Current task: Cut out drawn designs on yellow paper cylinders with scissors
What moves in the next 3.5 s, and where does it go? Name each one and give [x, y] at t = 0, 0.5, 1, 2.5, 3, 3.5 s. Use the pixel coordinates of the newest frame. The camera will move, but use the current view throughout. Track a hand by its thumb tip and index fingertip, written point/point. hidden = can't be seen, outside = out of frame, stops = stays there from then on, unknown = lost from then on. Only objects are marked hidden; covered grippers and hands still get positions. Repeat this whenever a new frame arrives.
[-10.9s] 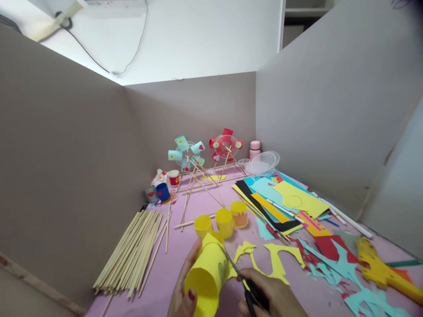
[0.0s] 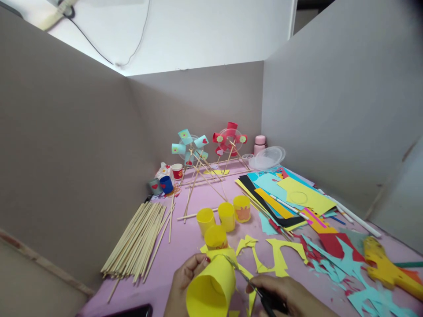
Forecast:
yellow paper cylinder with heart drawing: [212, 287] [211, 287] [204, 291] hidden [214, 283] [209, 273]
black-handled scissors: hidden hidden [263, 295] [265, 284] [256, 291] hidden

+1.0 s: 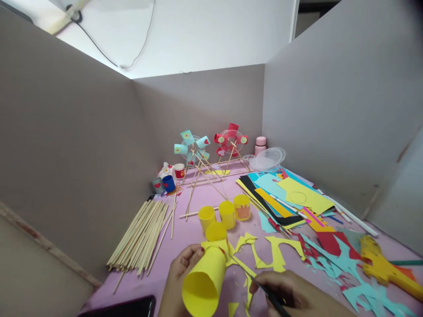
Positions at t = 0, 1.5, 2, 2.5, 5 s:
yellow paper cylinder with heart drawing: [205, 281] hidden [214, 275] [210, 265] [220, 278]
black-handled scissors: [260, 286] [263, 276] [253, 282] hidden hidden
right hand: [261, 312]/[253, 307] [257, 293]/[255, 295] [253, 306]/[243, 295] unknown

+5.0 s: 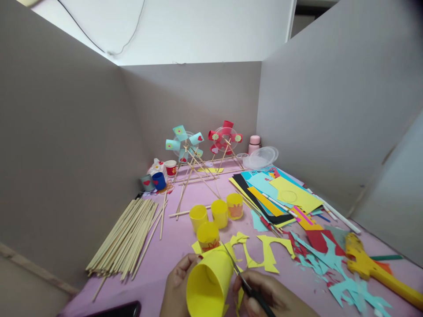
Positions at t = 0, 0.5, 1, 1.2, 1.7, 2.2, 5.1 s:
yellow paper cylinder with heart drawing: [210, 283] [211, 284] [209, 285] [208, 285] [207, 289] [204, 289] [207, 281]
black-handled scissors: hidden hidden [249, 285] [248, 286] [249, 291] [251, 295] [249, 273]
left hand: [207, 261]/[203, 266] [208, 263]/[206, 267] [209, 261]/[204, 266] [207, 263]/[201, 268] [207, 267]/[199, 271] [205, 257]/[201, 270] [206, 243]/[210, 238]

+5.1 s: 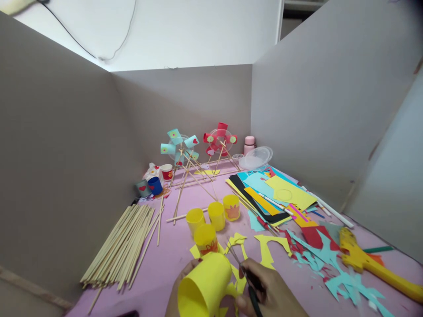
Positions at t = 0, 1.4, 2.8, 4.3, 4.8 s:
yellow paper cylinder with heart drawing: [206, 285] [209, 284] [214, 286] [214, 287] [192, 279]
left hand: [203, 247]/[208, 242] [205, 259]/[203, 267] [207, 260]/[207, 268] [207, 261]/[205, 269] unknown
right hand: [230, 307]/[242, 289] [236, 291]/[243, 289] [239, 296]/[236, 277] [241, 290]/[239, 282] [258, 295]/[235, 316]

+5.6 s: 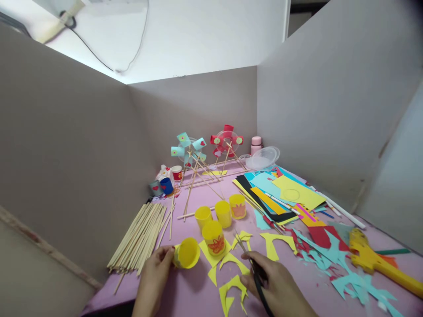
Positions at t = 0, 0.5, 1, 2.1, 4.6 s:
yellow paper cylinder with heart drawing: [187, 254] [179, 251] [179, 251] [179, 251] [217, 277]
black-handled scissors: [252, 263] [250, 259] [252, 259] [265, 252] [258, 265]
left hand: [177, 250]/[176, 253] [210, 262]/[208, 251] [225, 252]/[226, 266] [175, 261]/[172, 254] [213, 255]/[211, 259]
right hand: [242, 279]/[240, 265] [269, 275]/[246, 244] [274, 271]/[250, 248] [255, 263]/[257, 245] [240, 287]/[243, 265]

